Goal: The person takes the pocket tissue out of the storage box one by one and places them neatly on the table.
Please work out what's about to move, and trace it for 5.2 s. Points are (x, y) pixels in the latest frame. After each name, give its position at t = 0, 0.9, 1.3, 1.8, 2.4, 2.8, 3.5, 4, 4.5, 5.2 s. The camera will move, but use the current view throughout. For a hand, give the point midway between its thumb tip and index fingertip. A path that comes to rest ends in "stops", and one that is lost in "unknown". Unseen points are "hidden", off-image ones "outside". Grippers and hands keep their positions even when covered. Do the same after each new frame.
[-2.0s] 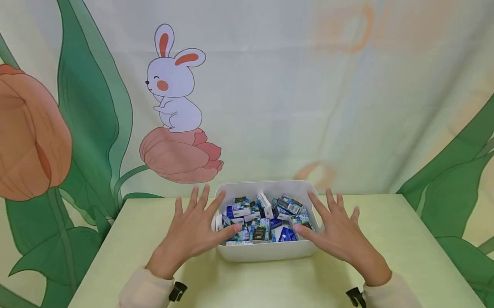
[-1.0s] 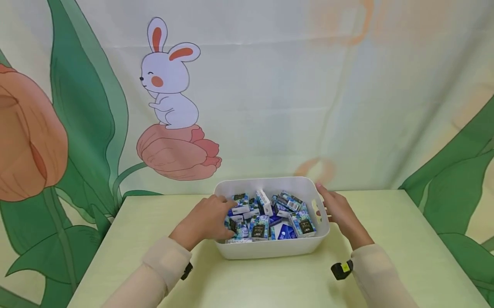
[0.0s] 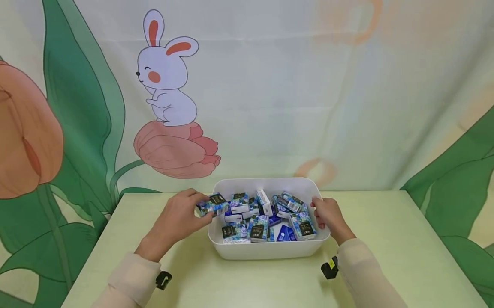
floral pocket tissue pack: (211, 205) (152, 210) stops
floral pocket tissue pack: (258, 228) (258, 228) (258, 228) (258, 228) (258, 228) (260, 227) (252, 204) (204, 180) (175, 201) (165, 215)
left hand: (209, 202) (156, 206) (155, 208) (160, 196) (241, 190) (255, 211) (249, 203) (207, 181) (180, 199) (169, 214)

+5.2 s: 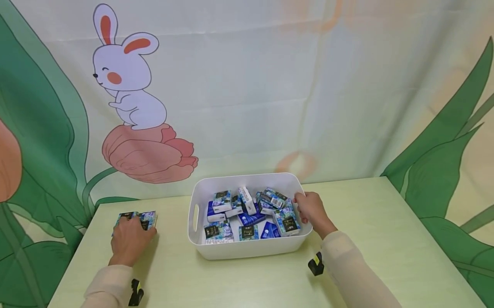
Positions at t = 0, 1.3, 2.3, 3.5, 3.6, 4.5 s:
floral pocket tissue pack: (217, 231) (223, 230) (226, 221) (165, 217) (166, 217) (161, 224)
left hand: (151, 219) (219, 216) (226, 215) (170, 214) (170, 215) (227, 219)

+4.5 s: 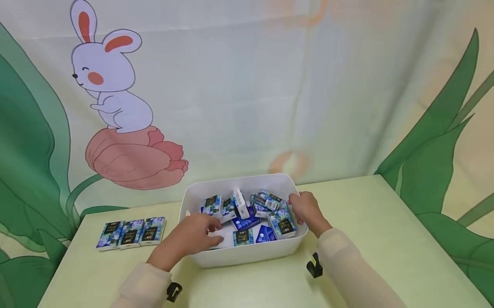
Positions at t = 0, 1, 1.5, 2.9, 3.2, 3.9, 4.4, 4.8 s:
floral pocket tissue pack: hidden (226, 231) (201, 206) (165, 230) stops
left hand: (220, 224) (225, 228) (203, 199) (168, 206) (180, 191) (208, 192) (213, 201) (212, 198)

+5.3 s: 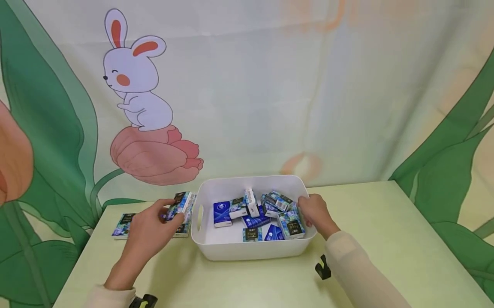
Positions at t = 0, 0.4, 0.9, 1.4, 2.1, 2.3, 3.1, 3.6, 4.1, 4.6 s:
floral pocket tissue pack: (180, 207) (125, 243) (116, 255) (120, 248) (114, 248) stops
dark blue pocket tissue pack: (222, 214) (222, 214) (222, 214) (222, 214) (222, 214) (222, 214) (223, 208) (227, 210) (205, 206) (147, 219)
left hand: (182, 201) (133, 234) (125, 246) (129, 239) (197, 195) (214, 196) (226, 211) (224, 212) (203, 203) (152, 217)

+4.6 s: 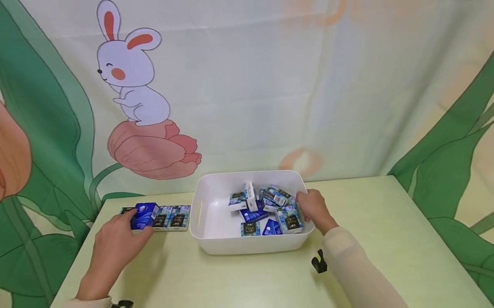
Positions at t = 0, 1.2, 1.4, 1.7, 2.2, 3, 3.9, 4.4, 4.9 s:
dark blue pocket tissue pack: (144, 216) (136, 238) stops
floral pocket tissue pack: (250, 228) (250, 228) (250, 228) (250, 228) (250, 228) (253, 229) (210, 204) (156, 222) (155, 240)
left hand: (151, 212) (159, 218) (174, 206) (198, 196) (230, 210) (246, 228) (207, 199) (161, 217) (158, 233)

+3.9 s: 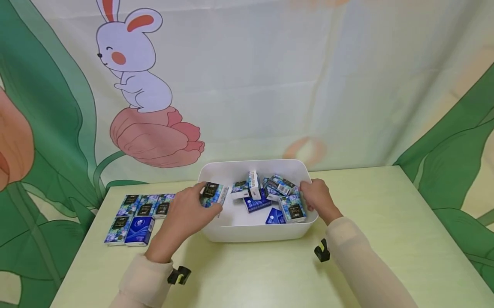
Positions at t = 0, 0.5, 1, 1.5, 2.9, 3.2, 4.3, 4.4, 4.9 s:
floral pocket tissue pack: (214, 194) (160, 211) (159, 228) (158, 228) (158, 228) (158, 228) (158, 228) (158, 228) hidden
floral pocket tissue pack: (240, 189) (240, 189) (240, 189) (240, 189) (241, 187) (242, 186) (231, 181) (225, 180) (180, 199)
left hand: (210, 188) (165, 206) (163, 221) (168, 209) (236, 189) (237, 192) (227, 181) (222, 180) (183, 194)

